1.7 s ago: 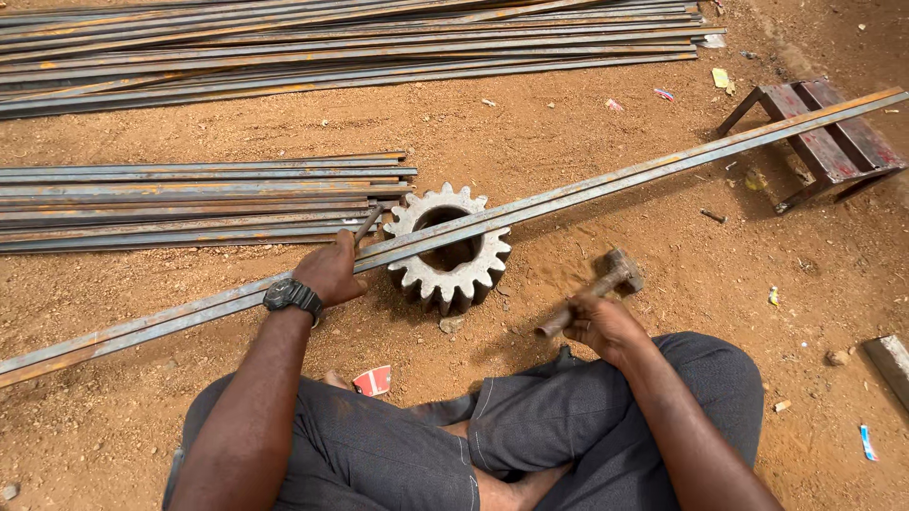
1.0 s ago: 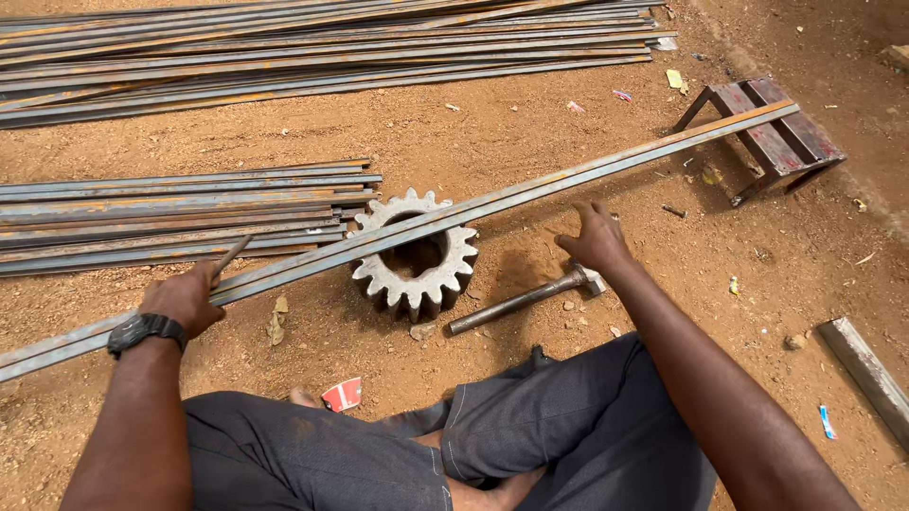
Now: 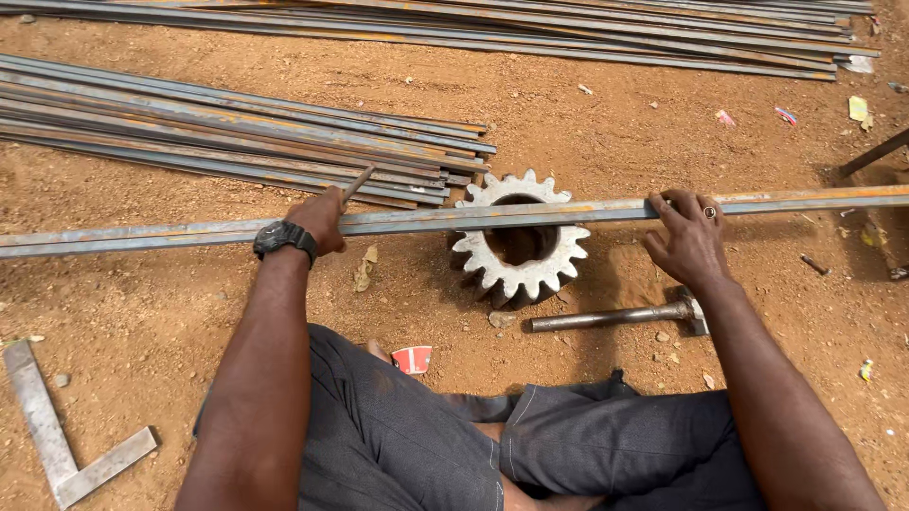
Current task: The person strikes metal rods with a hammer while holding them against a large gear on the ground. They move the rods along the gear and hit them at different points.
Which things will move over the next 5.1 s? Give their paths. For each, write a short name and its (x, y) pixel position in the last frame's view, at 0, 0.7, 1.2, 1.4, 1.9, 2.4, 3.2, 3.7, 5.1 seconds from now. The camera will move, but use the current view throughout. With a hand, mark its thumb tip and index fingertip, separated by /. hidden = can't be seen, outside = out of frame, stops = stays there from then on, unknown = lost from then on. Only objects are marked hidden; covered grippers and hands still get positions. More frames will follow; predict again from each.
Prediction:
pair of long square metal rods: (454, 219) (408, 227) (398, 227) (401, 226) (395, 229) (409, 228) (403, 223) stops
metal-handled hammer: (633, 315) (633, 315) (633, 315) (633, 315) (633, 315) (633, 315) (631, 317) (693, 321) (581, 319)
small steel chisel: (354, 187) (285, 200) (290, 204) (290, 202) (291, 203) (286, 202) (389, 152) (431, 172) (449, 179)
left hand: (341, 248)/(336, 217) (263, 246)/(264, 221) (266, 247)/(268, 224) (265, 247)/(267, 223) (263, 249)/(268, 226) (262, 244)/(262, 220) (421, 181)/(413, 172) (450, 199)/(445, 195) (457, 207)/(454, 199)
right hand: (653, 238)/(658, 197) (624, 227)/(629, 194) (622, 226)/(637, 205) (625, 225)/(640, 204) (625, 224)/(638, 205) (622, 232)/(638, 208) (608, 310)/(664, 311) (682, 298)/(673, 290) (561, 350)/(592, 328)

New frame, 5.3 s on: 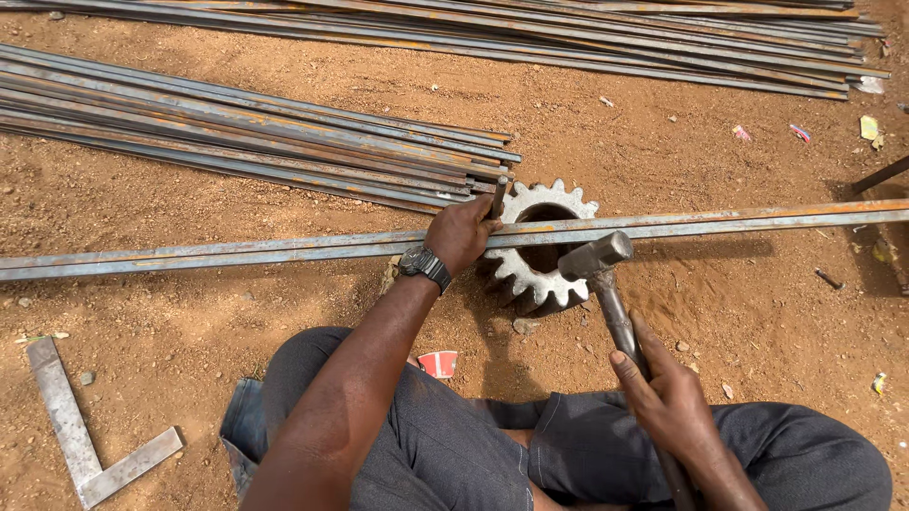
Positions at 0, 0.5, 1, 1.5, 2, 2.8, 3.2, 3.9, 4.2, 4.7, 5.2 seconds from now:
pair of long square metal rods: (490, 236) (490, 236) (490, 236) (490, 236) (490, 236) (490, 236) (490, 236) (471, 252) (491, 238) (499, 228) (412, 229)
metal-handled hammer: (619, 324) (576, 189) (619, 339) (611, 338) (608, 338) (633, 303) (676, 146) (674, 365) (614, 343) (621, 339) (621, 339)
small steel chisel: (498, 199) (503, 203) (473, 186) (475, 190) (476, 195) (497, 212) (500, 211) (474, 172) (472, 195) (466, 197) (308, 180)
left hand: (498, 222)/(491, 204) (492, 222)/(494, 200) (493, 217)/(491, 207) (496, 224)/(494, 211) (496, 227)/(494, 213) (499, 233)/(498, 222) (492, 232)/(497, 217) (465, 213)/(460, 195) (457, 264)/(447, 216) (434, 248)/(438, 218) (303, 248)/(298, 215)
right hand: (615, 355)/(638, 311) (582, 247)/(602, 162) (603, 363)/(623, 329) (599, 364)/(622, 324) (596, 364)/(618, 325) (634, 346)/(661, 280) (641, 223)/(690, 131) (663, 359)/(659, 358) (644, 319)/(700, 298) (770, 242)/(780, 221) (645, 247)/(654, 237)

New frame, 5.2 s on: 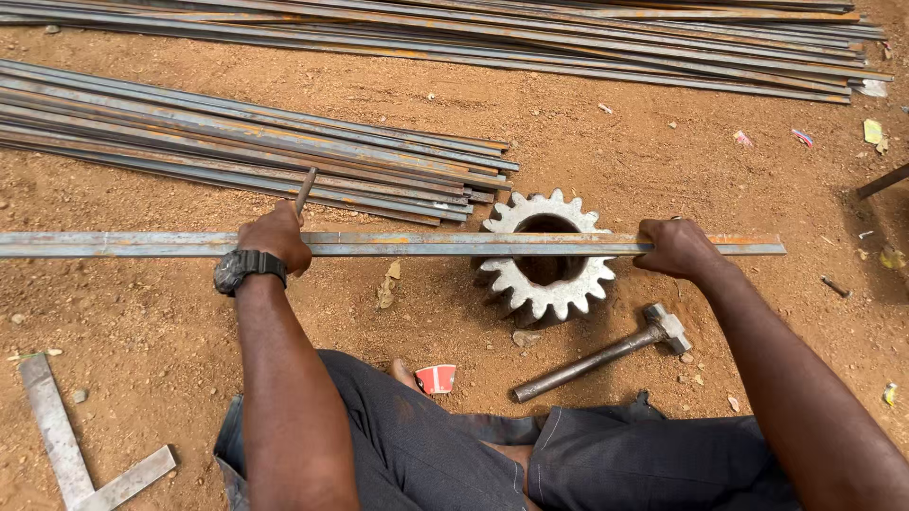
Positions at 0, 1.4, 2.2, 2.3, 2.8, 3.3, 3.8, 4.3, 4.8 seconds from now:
pair of long square metal rods: (398, 244) (410, 254) (410, 258) (408, 259) (398, 259) (401, 255) (404, 254) (378, 255) (378, 255)
metal-handled hammer: (614, 352) (614, 352) (614, 352) (614, 352) (614, 352) (614, 352) (614, 352) (616, 357) (649, 361)
small steel chisel: (303, 194) (412, 212) (414, 218) (415, 218) (405, 219) (410, 217) (415, 218) (432, 186) (467, 201)
left hand: (297, 262)/(293, 229) (394, 274)/(393, 238) (392, 274)/(396, 241) (388, 272)/(391, 242) (381, 264)/(382, 237) (380, 263)/(383, 239) (389, 267)/(390, 237) (461, 209)/(456, 202) (489, 222)/(488, 219)
right hand: (639, 260)/(648, 249) (657, 267)/(685, 264) (652, 278)/(679, 266) (649, 269)/(677, 266) (642, 264)/(670, 262) (642, 265)/(675, 259) (636, 263)/(670, 256) (586, 370)/(619, 361) (646, 344)/(646, 341)

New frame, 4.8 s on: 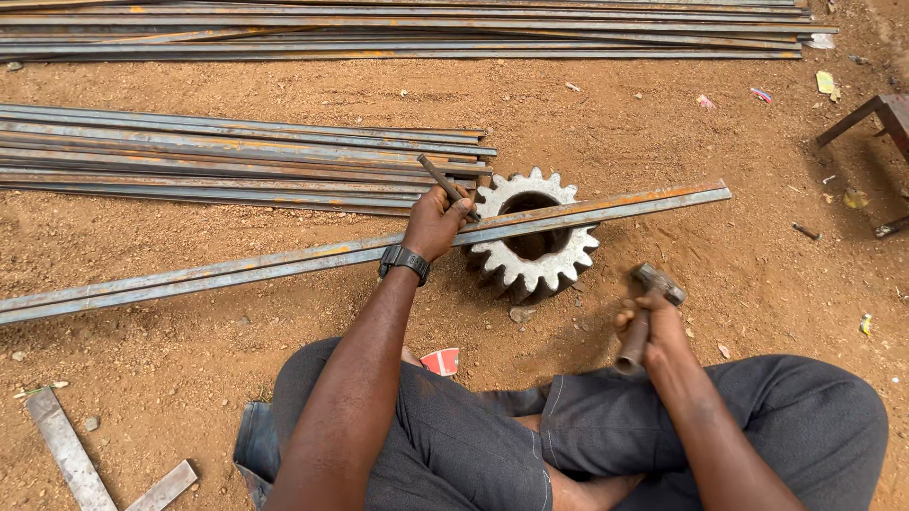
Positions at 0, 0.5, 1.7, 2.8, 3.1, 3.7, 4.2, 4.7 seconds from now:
metal-handled hammer: (643, 315) (656, 328) (729, 120) (594, 319) (593, 319) (591, 319) (824, 230) (610, 276)
small steel chisel: (446, 185) (450, 186) (481, 195) (466, 190) (468, 191) (475, 196) (492, 210) (469, 195)
left hand: (470, 202)/(469, 200) (471, 204)/(471, 200) (469, 218)/(478, 193) (484, 217)/(482, 212) (487, 218)/(483, 214) (489, 222)/(485, 213) (494, 229)/(485, 224) (478, 213)/(476, 208)
right hand: (640, 301)/(638, 298) (650, 312)/(646, 313) (677, 237)/(779, 112) (582, 347)/(603, 296) (581, 347)/(603, 297) (584, 346)/(604, 298) (726, 254)/(810, 149) (597, 293)/(609, 254)

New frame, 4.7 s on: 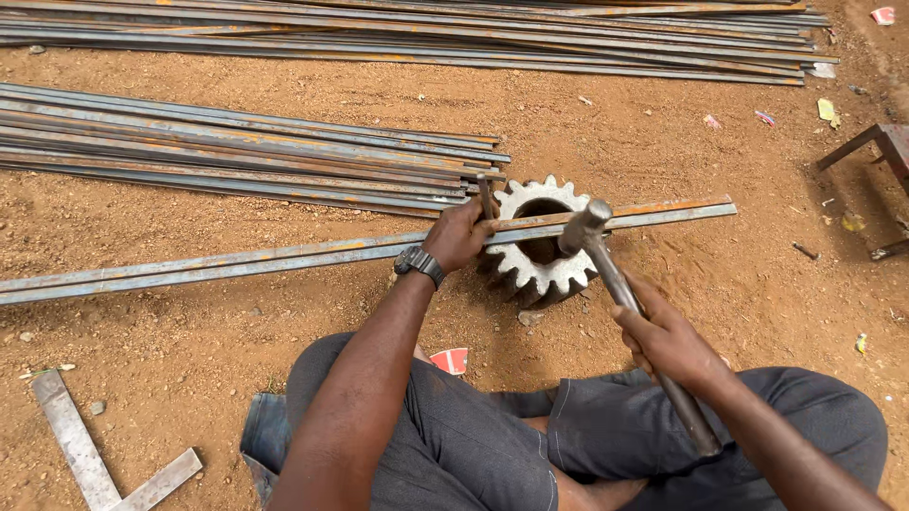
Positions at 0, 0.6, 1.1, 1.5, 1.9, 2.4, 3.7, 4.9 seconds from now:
pair of long square metal rods: (369, 248) (375, 248) (258, 268) (201, 248) (186, 261) (283, 257) stops
metal-handled hammer: (622, 291) (636, 316) (604, 322) (604, 322) (604, 322) (604, 322) (604, 322) (647, 309)
small steel chisel: (487, 200) (472, 199) (454, 209) (379, 188) (271, 215) (252, 210) (272, 217) (470, 197)
left hand: (495, 219)/(493, 214) (465, 268)/(448, 221) (445, 257)/(446, 227) (363, 238)/(373, 209) (270, 271)/(265, 239) (264, 281)/(252, 241) (269, 269)/(267, 245) (491, 216)/(482, 208)
right hand: (612, 308)/(625, 270) (637, 319)/(647, 306) (564, 214)/(550, 179) unknown

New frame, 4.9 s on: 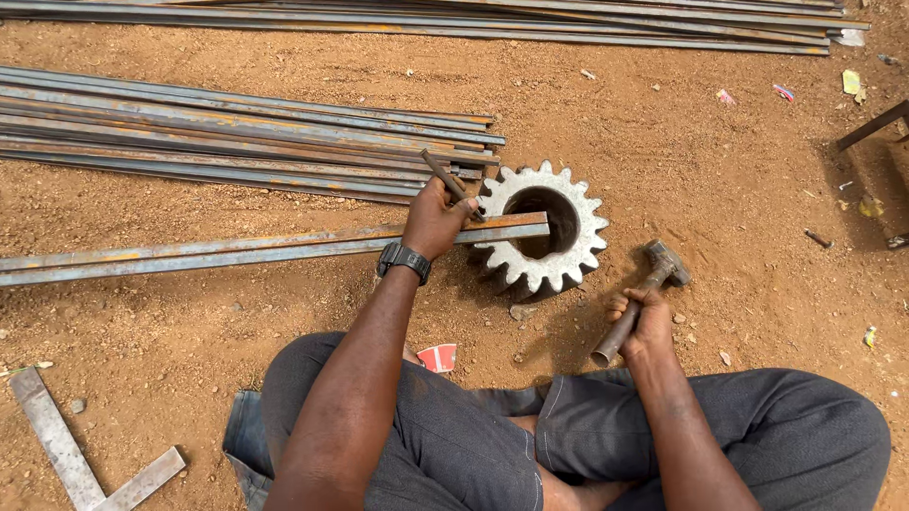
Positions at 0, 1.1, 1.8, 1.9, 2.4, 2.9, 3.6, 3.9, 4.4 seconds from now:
metal-handled hammer: (642, 295) (647, 294) (779, 154) (808, 240) (615, 278) (624, 328) (624, 328) (634, 272) (570, 204)
small steel chisel: (450, 183) (458, 182) (486, 195) (491, 199) (473, 183) (467, 188) (469, 189) (486, 200) (489, 196)
left hand: (473, 203)/(463, 194) (479, 203)/(474, 192) (471, 217)/(480, 184) (469, 220)/(481, 186) (481, 208)/(480, 183) (486, 214)/(480, 201) (486, 217)/(482, 205) (479, 220)/(479, 192) (470, 221)/(481, 196)
right hand: (629, 294)/(634, 289) (631, 292)/(634, 288) (698, 258)/(706, 250) (812, 223)/(794, 219) (610, 316)/(621, 319) (609, 355)/(620, 365) (608, 355)/(617, 368) (629, 322)/(637, 336) (573, 247)/(595, 250)

